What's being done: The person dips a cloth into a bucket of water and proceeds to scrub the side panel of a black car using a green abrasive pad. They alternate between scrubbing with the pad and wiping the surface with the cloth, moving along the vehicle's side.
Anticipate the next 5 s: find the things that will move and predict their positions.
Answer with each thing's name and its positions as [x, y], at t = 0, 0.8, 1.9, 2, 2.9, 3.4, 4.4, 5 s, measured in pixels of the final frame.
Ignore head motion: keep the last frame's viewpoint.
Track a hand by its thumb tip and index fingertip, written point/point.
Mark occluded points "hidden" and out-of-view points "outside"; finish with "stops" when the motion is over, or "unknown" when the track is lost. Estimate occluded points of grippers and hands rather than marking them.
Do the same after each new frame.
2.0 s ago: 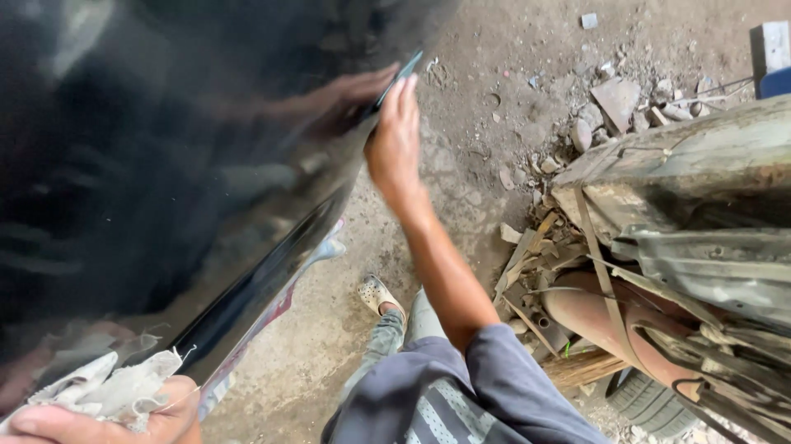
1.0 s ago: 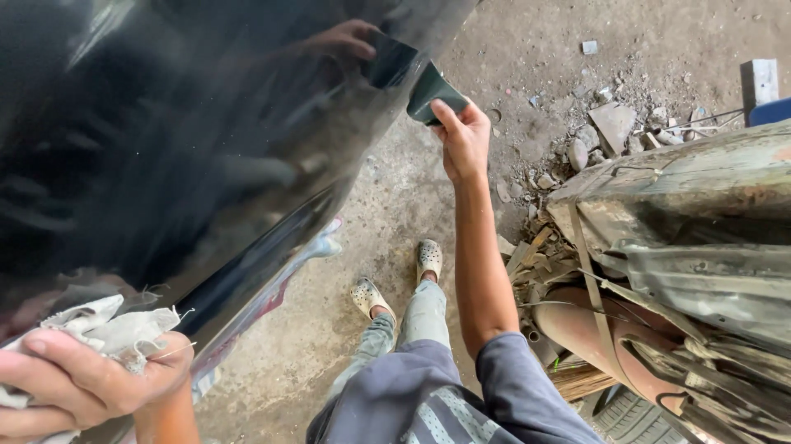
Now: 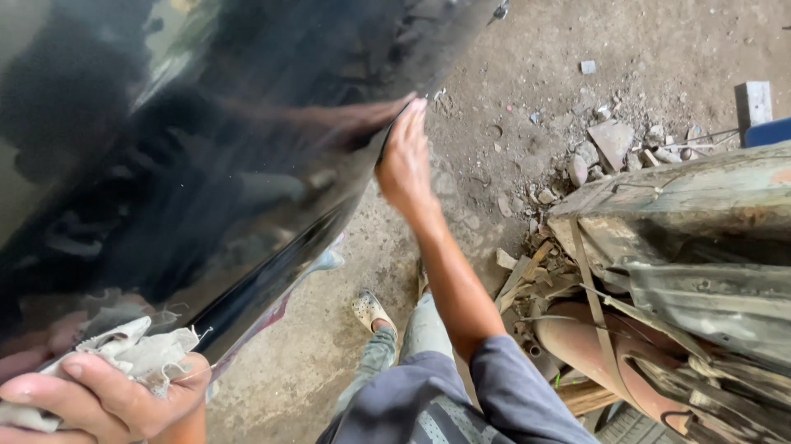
off-white cloth rag: [124, 358] [119, 356] [123, 362] [116, 356] [114, 344] [110, 333] [97, 351] [294, 183]
green abrasive pad: [388, 133] [377, 142] [383, 136] [401, 111] [402, 107] [408, 87] [415, 98] [394, 227]
left hand: [176, 371]/[81, 362] [182, 363]/[102, 361] [139, 367]/[81, 381] [163, 377]/[73, 379] [186, 344]/[104, 323] [193, 345]/[120, 321] [168, 381]/[84, 352] [317, 188]/[313, 143]
right hand: [399, 144]/[421, 99] [392, 147]/[415, 104] [376, 156]/[395, 115] [388, 143]/[408, 102] [391, 145]/[398, 121] [399, 127]/[401, 113] [422, 108]/[409, 111] [403, 228]/[393, 235]

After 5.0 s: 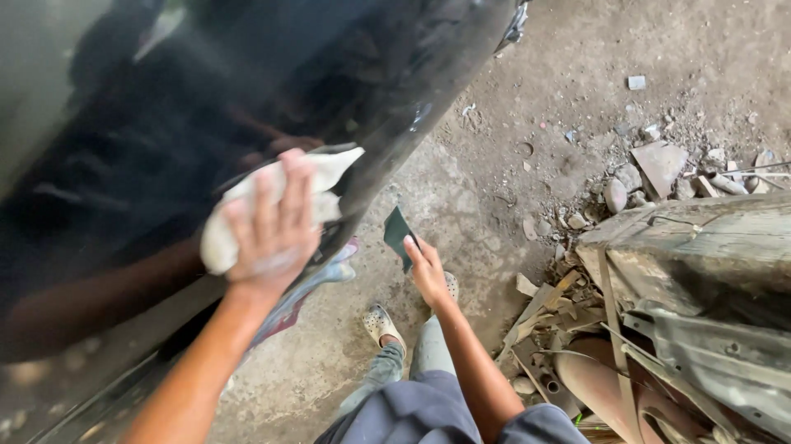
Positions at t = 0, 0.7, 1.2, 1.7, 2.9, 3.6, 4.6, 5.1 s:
off-white cloth rag: [278, 197] [359, 169] [277, 216] hidden [270, 214] outside [245, 266] [359, 211]
green abrasive pad: [399, 237] [460, 289] [445, 282] [428, 293] [445, 323] [367, 416] [421, 347] [507, 282]
left hand: [306, 202]/[298, 158] [359, 197]/[358, 184] [298, 241]/[316, 197] unknown
right hand: [408, 240]/[399, 245] [464, 291]/[452, 289] [448, 286]/[438, 285] [428, 300]/[422, 306] [449, 332]/[439, 329] [364, 423]/[365, 412] [425, 352]/[419, 349] [514, 285]/[503, 287]

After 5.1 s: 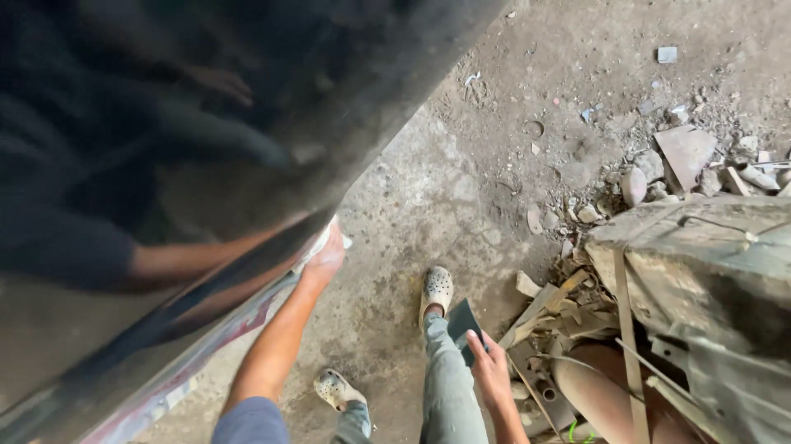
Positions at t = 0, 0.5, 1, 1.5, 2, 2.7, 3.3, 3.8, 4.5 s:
off-white cloth rag: [331, 239] [458, 275] [473, 275] [479, 280] [478, 285] [475, 289] [408, 365] outside [403, 355]
green abrasive pad: [465, 328] [466, 253] [492, 266] [498, 272] [499, 278] [497, 278] [439, 339] outside [423, 322]
left hand: [339, 243]/[341, 225] [451, 267]/[441, 258] [437, 172]/[361, 122] [423, 164]/[353, 121] [434, 170]/[364, 120] [423, 215]/[384, 177] [391, 432]/[366, 382] outside outside
right hand: [470, 333]/[461, 332] [461, 280]/[457, 264] [474, 281]/[472, 263] [477, 286]/[478, 269] [478, 290]/[478, 273] [474, 295]/[474, 274] [414, 371]/[405, 351] outside [399, 345]/[395, 327]

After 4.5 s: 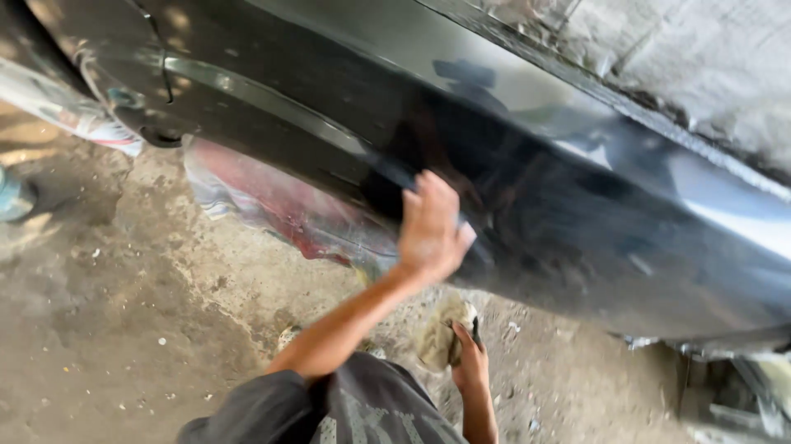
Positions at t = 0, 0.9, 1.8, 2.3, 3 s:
off-white cloth rag: [445, 331] [373, 298] [221, 188] [170, 218] [199, 221]
green abrasive pad: [476, 331] hidden [213, 152] [237, 139] [299, 180]
right hand: [458, 325]/[453, 319] [373, 287]/[373, 278] [226, 155]/[216, 163] [230, 129]/[246, 137] [287, 160]/[297, 156]

